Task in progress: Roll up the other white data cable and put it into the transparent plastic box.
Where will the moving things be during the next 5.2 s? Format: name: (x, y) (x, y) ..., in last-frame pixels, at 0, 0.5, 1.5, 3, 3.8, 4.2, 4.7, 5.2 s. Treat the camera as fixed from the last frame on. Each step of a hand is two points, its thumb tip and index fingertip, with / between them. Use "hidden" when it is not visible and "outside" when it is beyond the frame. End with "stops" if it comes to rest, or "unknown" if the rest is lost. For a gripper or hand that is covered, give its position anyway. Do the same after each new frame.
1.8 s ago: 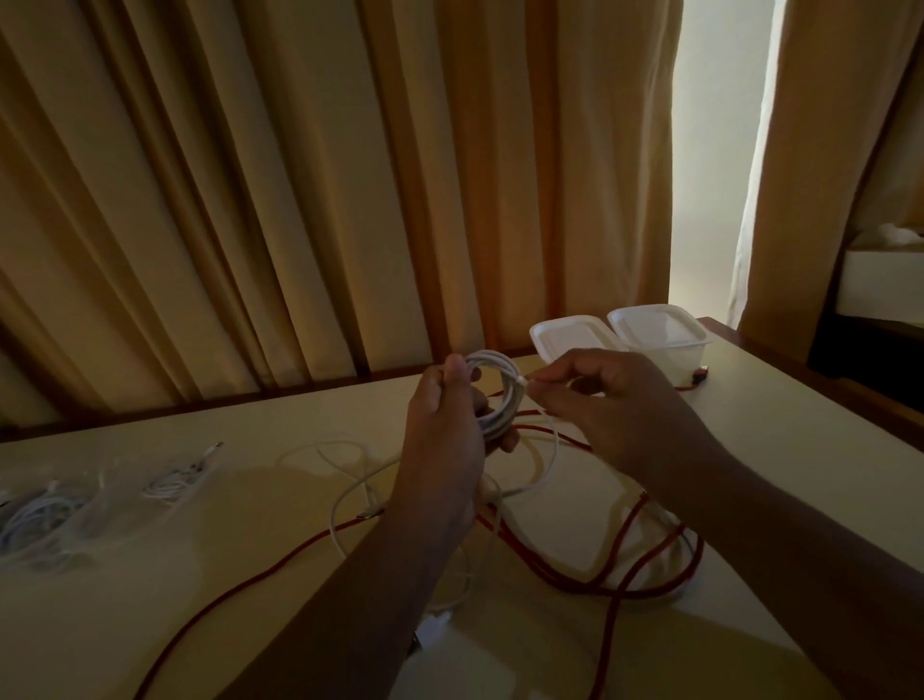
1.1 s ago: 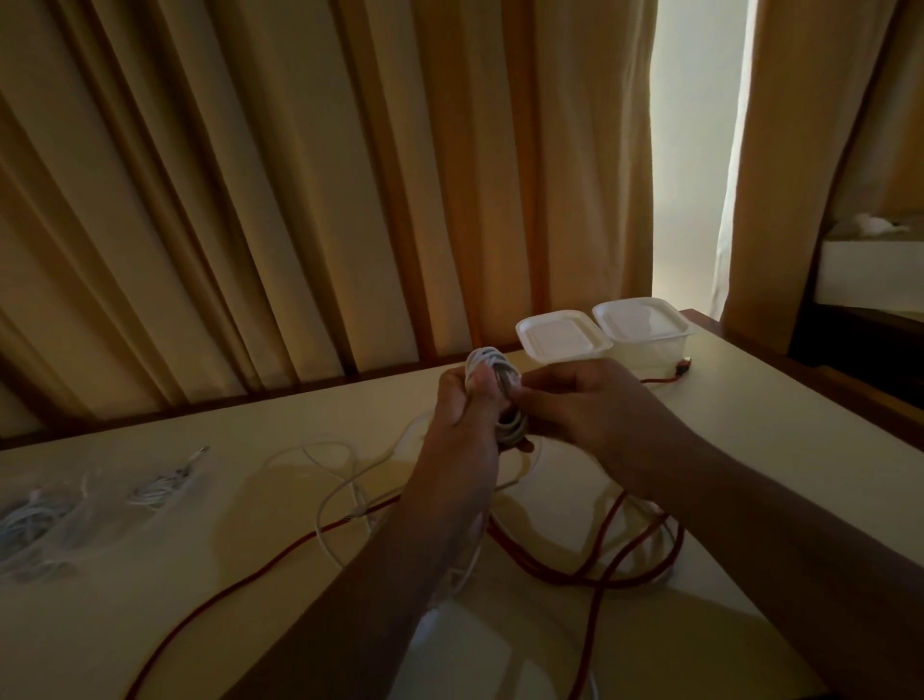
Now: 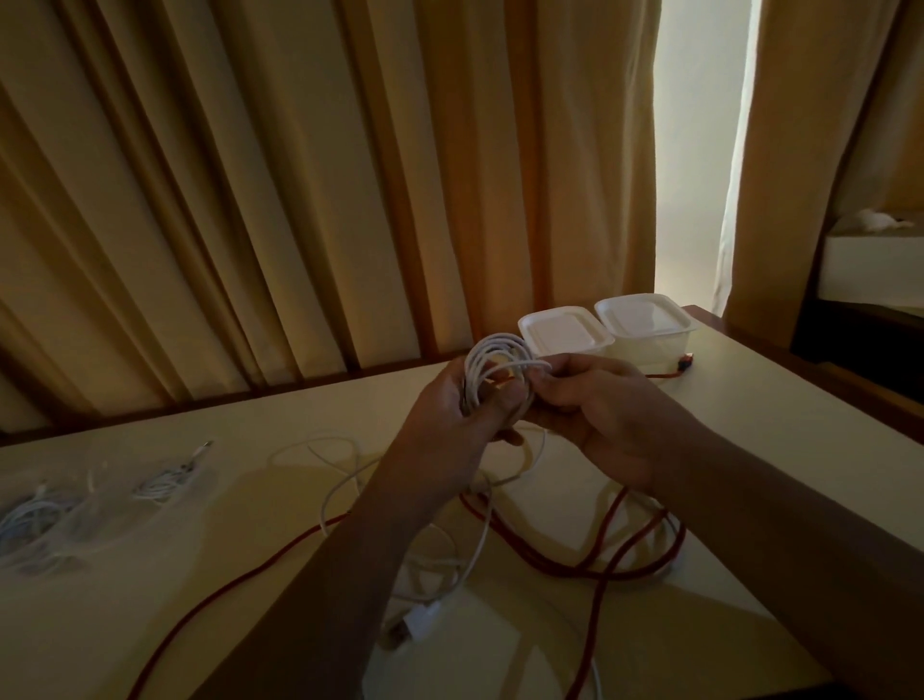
white data cable: (500, 367) (501, 377) (483, 375) (493, 380) (486, 384) (483, 372) (483, 390) (504, 392)
left hand: (523, 379)/(518, 358) (491, 370)/(526, 368) (461, 358)/(497, 358) (471, 351)/(486, 365) (464, 354)/(475, 364) (464, 354)/(468, 360) (463, 353)/(473, 360) (490, 365)/(504, 365)
right hand: (535, 378)/(513, 377) (537, 386)/(502, 371) (502, 391)/(488, 370) (514, 383)/(497, 366) (518, 392)/(535, 344) (489, 427)/(477, 374) (529, 351)/(524, 353) (496, 384)/(505, 352)

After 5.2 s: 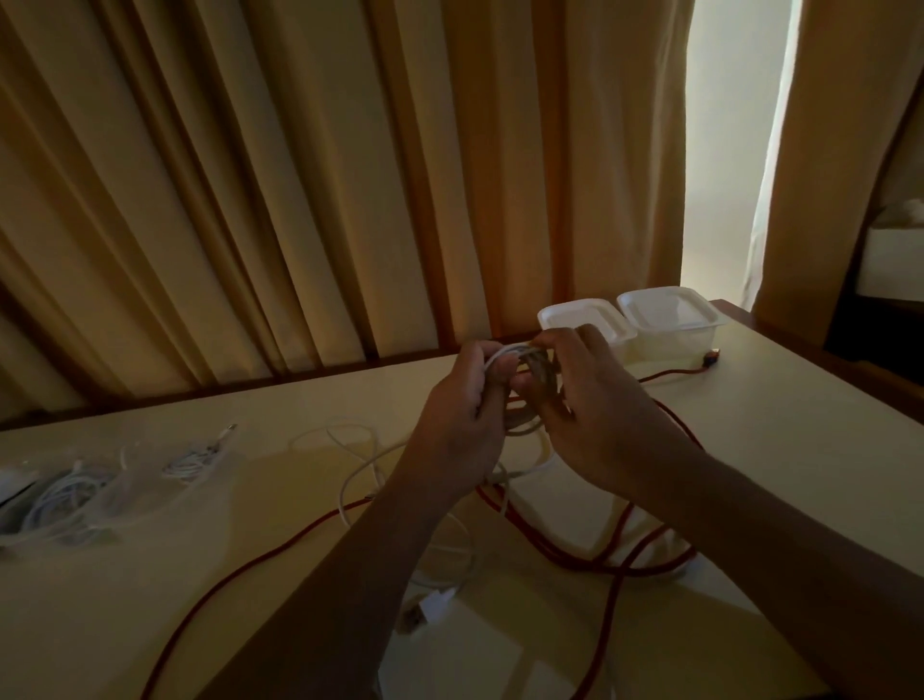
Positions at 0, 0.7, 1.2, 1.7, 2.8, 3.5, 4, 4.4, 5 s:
white data cable: (523, 384) (546, 375) (529, 389) (522, 388) (562, 387) (563, 375) (555, 361) (548, 365) (535, 374)
left hand: (509, 356)/(523, 357) (500, 376)/(528, 362) (494, 358)/(499, 344) (507, 398)/(525, 386) (501, 381)/(514, 388) (437, 360)/(463, 369) (543, 401)/(563, 390) (532, 375)/(556, 383) (525, 386)/(518, 356)
right hand: (515, 375)/(525, 343) (561, 338)/(551, 346) (542, 353)/(530, 362) (538, 360)/(531, 345) (570, 361)/(566, 361) (582, 331)/(567, 340) (588, 322)/(577, 317) (577, 327)/(563, 323) (557, 338)/(545, 333)

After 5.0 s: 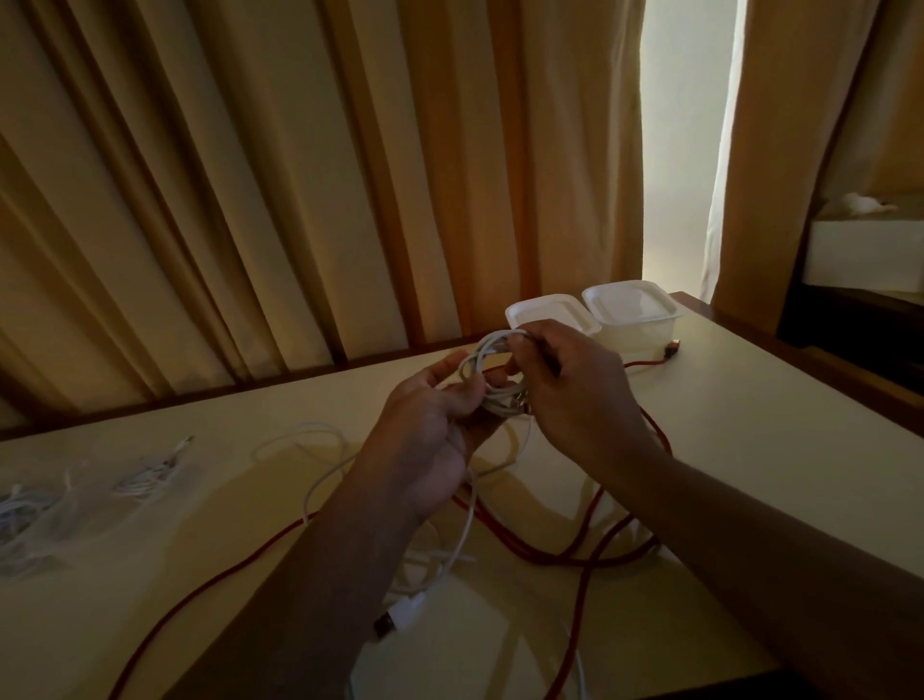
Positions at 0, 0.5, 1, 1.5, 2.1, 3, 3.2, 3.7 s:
white data cable: (500, 371) (498, 362) (491, 365) (513, 356) (523, 366) (360, 422) (214, 479) (112, 475)
left hand: (490, 384)/(483, 353) (540, 389)/(493, 338) (532, 407)/(501, 345) (502, 374)/(488, 323) (523, 391)/(523, 391) (329, 389)/(340, 386) (177, 480)/(174, 463) (72, 465)/(79, 459)
right hand: (519, 335)/(509, 330) (513, 356)/(505, 336) (515, 340)/(505, 335) (537, 326)/(528, 326) (549, 333)/(540, 336) (365, 372)/(353, 382) (226, 421)/(202, 441) (141, 502)/(141, 461)

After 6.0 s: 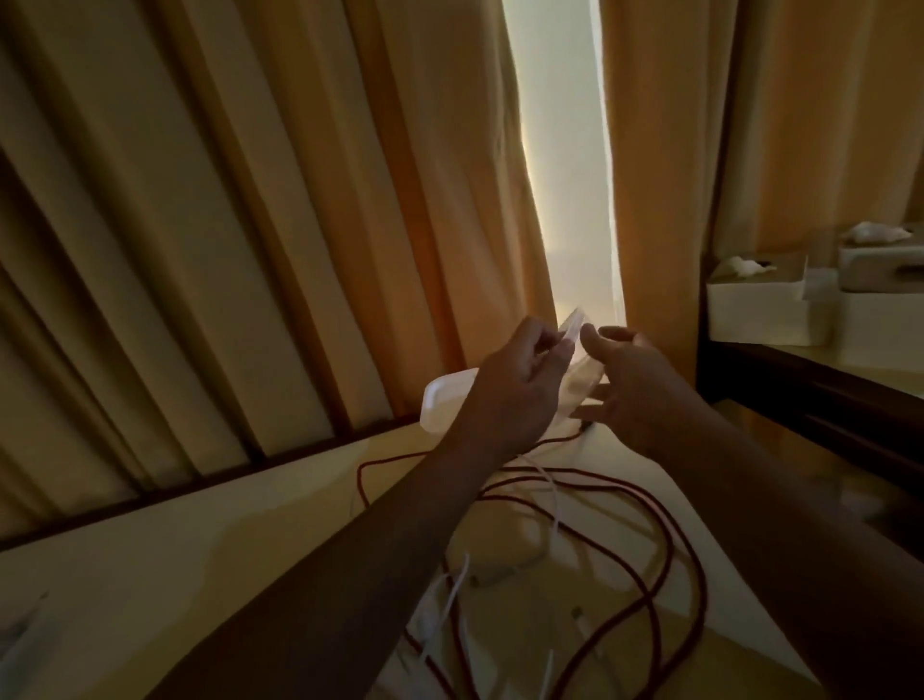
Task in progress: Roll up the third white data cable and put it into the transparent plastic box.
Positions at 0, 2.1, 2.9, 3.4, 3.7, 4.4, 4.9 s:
white data cable: (549, 527) (549, 527) (549, 527) (501, 583) (516, 560) (453, 454) (331, 412)
transparent plastic box: (583, 378) (60, 664) (63, 645) stops
white plastic box lid: (572, 335) outside outside stops
left hand: (567, 333)/(568, 343) outside (243, 541)/(261, 542) (385, 538)/(397, 513) (420, 465)/(419, 403) (227, 402)/(241, 410) (216, 357)/(253, 378)
right hand: (577, 331)/(591, 328) (127, 616)/(176, 583) (323, 536)/(326, 522) (529, 517)/(511, 490) (496, 466)/(471, 438) (477, 480)/(481, 527) (390, 475)/(399, 543)

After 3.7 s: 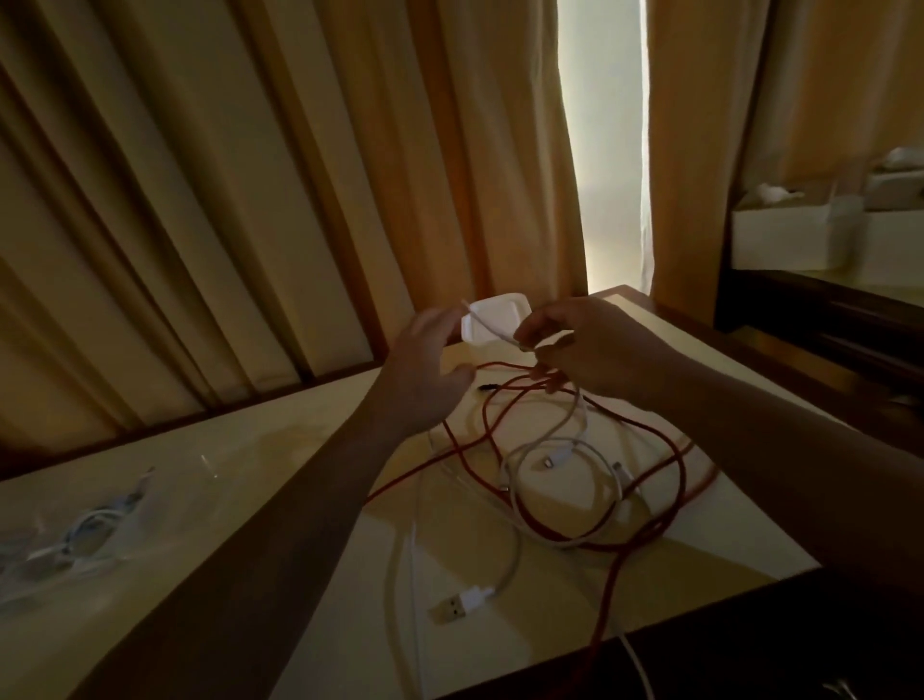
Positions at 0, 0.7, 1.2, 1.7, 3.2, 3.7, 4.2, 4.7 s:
white data cable: (556, 433) (509, 337) (421, 283) (350, 361) (353, 358) (387, 415) (407, 341) (411, 420)
left hand: (472, 360)/(469, 307) (311, 298)/(321, 308) (325, 238)/(354, 258) (239, 291)/(250, 294) (339, 332)/(355, 365) (339, 363)/(358, 364) (389, 425)/(407, 399) (395, 396)/(406, 364)
right hand: (540, 356)/(518, 333) (535, 347)/(536, 389) (472, 331)/(477, 387) (435, 413)/(449, 496) (368, 337)/(332, 412) (389, 391)/(373, 465) (385, 367)/(378, 382) (401, 390)/(387, 432)

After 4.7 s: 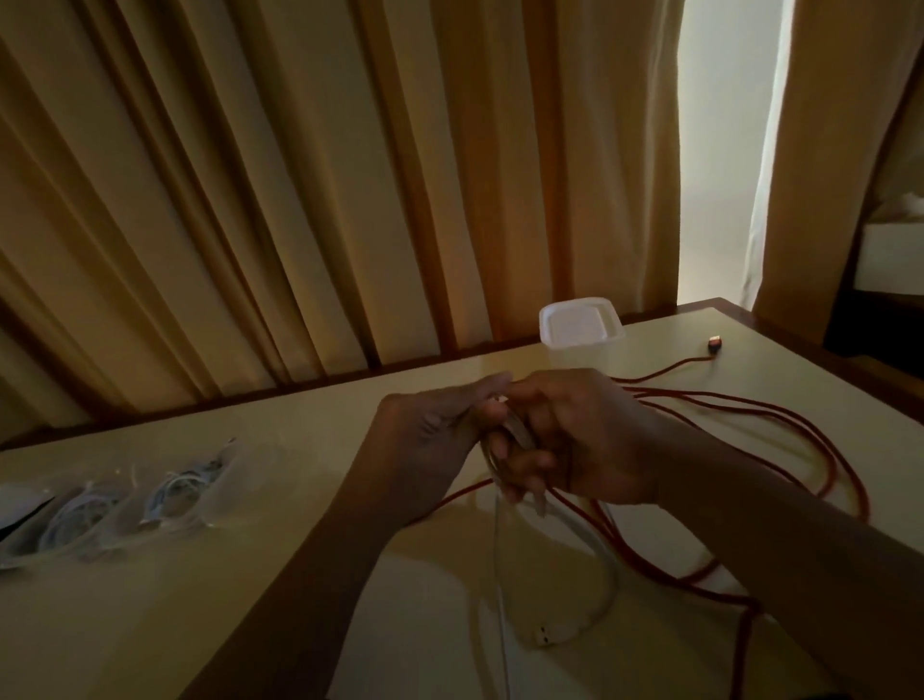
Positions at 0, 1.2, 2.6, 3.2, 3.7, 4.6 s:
white data cable: (511, 430) (444, 401) (464, 412) (483, 420) (474, 418) (472, 423)
left hand: (495, 402)/(507, 369) (398, 355)/(409, 356) (424, 360)/(445, 371) (452, 370)/(475, 384) (436, 372)/(469, 388) (430, 375)/(462, 389)
right hand: (503, 397)/(489, 441) (470, 427)/(458, 407) (473, 413)/(477, 373) (490, 428)/(463, 389) (472, 439)/(477, 383) (463, 439)/(470, 375)

